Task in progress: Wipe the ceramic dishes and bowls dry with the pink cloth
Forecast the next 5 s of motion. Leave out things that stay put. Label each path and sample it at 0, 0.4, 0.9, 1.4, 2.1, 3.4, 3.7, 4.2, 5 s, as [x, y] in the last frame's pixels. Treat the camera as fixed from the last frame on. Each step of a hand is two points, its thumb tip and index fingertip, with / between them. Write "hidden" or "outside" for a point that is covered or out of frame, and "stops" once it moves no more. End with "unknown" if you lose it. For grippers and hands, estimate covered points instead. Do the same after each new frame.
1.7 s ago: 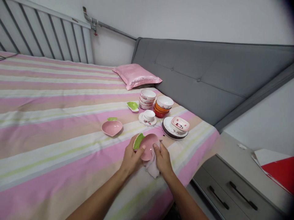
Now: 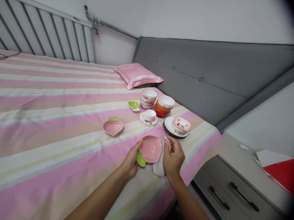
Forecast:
pink peach-shaped bowl with green leaf: [150, 149] [149, 151] [147, 152] [148, 154] [145, 145] [140, 138] [139, 138] [132, 129] [141, 141]
pale pink cloth: [160, 160] [157, 148] [151, 145] [154, 146] [150, 143] [149, 146] [149, 150] [143, 151] [155, 145]
left hand: [143, 139]/[149, 143] [144, 140]/[150, 143] [145, 140]/[151, 143] [147, 143]/[151, 148] [140, 135]/[146, 136] [133, 133]/[137, 137] [140, 139]/[138, 140] [134, 134]/[131, 135] [141, 145]/[141, 143]
right hand: [168, 142]/[167, 137] [160, 144]/[160, 140] [152, 148]/[148, 141] [151, 152]/[145, 148] [142, 158]/[142, 141] [145, 161]/[135, 145] [148, 163]/[144, 141] [152, 154]/[149, 141] [170, 143]/[172, 130]

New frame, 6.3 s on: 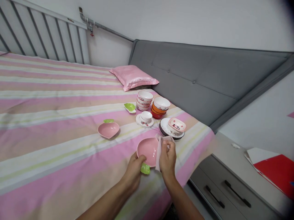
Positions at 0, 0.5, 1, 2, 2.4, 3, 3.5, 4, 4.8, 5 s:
pink peach-shaped bowl with green leaf: [148, 152] [147, 147] [150, 155] [139, 155] [144, 153] [144, 151] [144, 146] [138, 165] [134, 159] [135, 155]
pale pink cloth: [161, 150] [166, 143] [164, 141] [150, 145] [153, 146] [151, 152] [153, 151] [150, 147] stops
left hand: [148, 158]/[148, 156] [145, 157]/[145, 148] [144, 160]/[147, 155] [137, 154]/[141, 150] [144, 156]/[146, 146] [137, 152]/[138, 152] [140, 151]/[139, 144] [143, 145]/[145, 150] [135, 137]/[136, 145] [131, 135]/[132, 147]
right hand: [165, 142]/[163, 143] [153, 148]/[156, 138] [158, 144]/[159, 135] [140, 163]/[133, 149] [156, 150]/[145, 142] [153, 147]/[154, 139] [149, 149]/[149, 142] [147, 152]/[142, 149] [145, 150]/[145, 156] [146, 150]/[145, 151]

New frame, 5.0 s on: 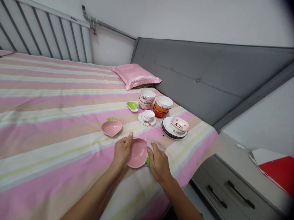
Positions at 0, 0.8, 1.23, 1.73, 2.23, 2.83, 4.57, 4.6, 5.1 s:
pink peach-shaped bowl with green leaf: [137, 153] [153, 153] [148, 152] [141, 146] [148, 146] [151, 150] [144, 144] [144, 144] [140, 141]
pale pink cloth: [155, 146] [167, 138] [161, 145] [153, 145] [156, 145] [159, 150] [151, 161] [151, 161] [159, 153]
left hand: [134, 133]/[134, 145] [150, 148]/[153, 151] [144, 149]/[146, 147] [139, 145]/[140, 142] unknown
right hand: [149, 148]/[147, 150] [169, 139]/[161, 137] [163, 141]/[156, 140] [153, 146]/[151, 137] [156, 146]/[156, 139] [159, 143]/[156, 145] [154, 145]/[151, 143] [154, 145]/[151, 143] [169, 141]/[165, 141]

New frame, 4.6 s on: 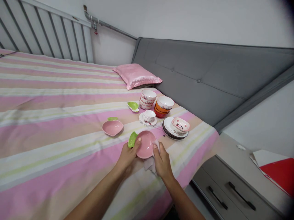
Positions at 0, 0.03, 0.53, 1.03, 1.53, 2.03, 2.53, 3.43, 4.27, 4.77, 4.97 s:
pink peach-shaped bowl with green leaf: [145, 144] [145, 144] [141, 141] [144, 145] [142, 144] [140, 144] [139, 139] [144, 145] [138, 139] [142, 140] [142, 143]
pale pink cloth: [152, 161] [152, 161] [160, 153] [156, 144] [150, 147] [147, 147] [150, 147] stops
left hand: [143, 138]/[143, 141] [142, 138]/[143, 140] [137, 136]/[137, 136] [140, 137]/[144, 137] [139, 137]/[145, 137] [138, 134]/[142, 134] [135, 134]/[136, 132] [138, 137]/[143, 133] [132, 133]/[136, 134] [135, 134]/[140, 134] [138, 135]/[144, 134]
right hand: [155, 145]/[152, 143] [156, 145]/[152, 143] [170, 141]/[166, 141] [154, 148]/[154, 134] [136, 165]/[138, 143] [137, 161]/[140, 142] [142, 161]/[136, 147] [138, 163]/[141, 142] [138, 161]/[139, 145] [135, 165]/[135, 147] [135, 165]/[137, 144]

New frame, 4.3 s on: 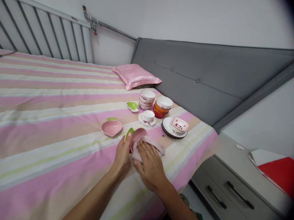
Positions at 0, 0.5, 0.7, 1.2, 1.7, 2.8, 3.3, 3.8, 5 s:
pink peach-shaped bowl with green leaf: [137, 139] [141, 140] [141, 143] [141, 141] [138, 139] [145, 143] [142, 140] [140, 137] hidden
pale pink cloth: [148, 148] [149, 148] [150, 147] [149, 147] [149, 146] [154, 145] [154, 145] [147, 147] [148, 147]
left hand: [131, 133]/[135, 134] [134, 134]/[139, 134] [137, 135]/[142, 134] [138, 134]/[143, 134] [133, 135]/[136, 132] [138, 139]/[144, 133] unknown
right hand: [136, 161]/[138, 145] [134, 165]/[133, 147] [134, 165]/[136, 144] [136, 160]/[142, 140] [139, 157]/[139, 144] [138, 160]/[143, 140] [140, 156]/[147, 138] [139, 157]/[139, 144] [140, 156]/[144, 137]

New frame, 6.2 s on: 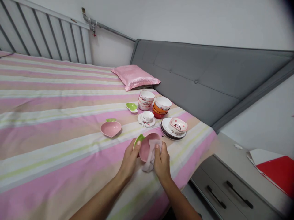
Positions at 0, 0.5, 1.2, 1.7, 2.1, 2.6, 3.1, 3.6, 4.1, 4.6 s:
pink peach-shaped bowl with green leaf: [147, 147] [143, 156] [135, 168] [140, 155] [140, 149] [145, 150] [143, 160] [145, 151] [144, 145] [145, 144]
pale pink cloth: [152, 154] [150, 156] [145, 164] [148, 157] [148, 158] [152, 156] [152, 158] [152, 156] [150, 153] [151, 154]
left hand: [141, 140]/[144, 134] [143, 141]/[145, 150] [142, 148]/[136, 160] [138, 139]/[141, 147] [132, 139]/[137, 138] [139, 139]/[145, 140] [145, 145]/[147, 151] [144, 141]/[146, 146] [139, 140]/[143, 138] [142, 141]/[143, 137]
right hand: [157, 145]/[155, 147] [155, 147]/[152, 149] [145, 153]/[144, 155] [152, 147]/[149, 150] [149, 149]/[145, 152] [157, 144]/[154, 148] [155, 147]/[152, 147] [156, 146]/[153, 149] [151, 148]/[146, 148] [152, 147]/[146, 151]

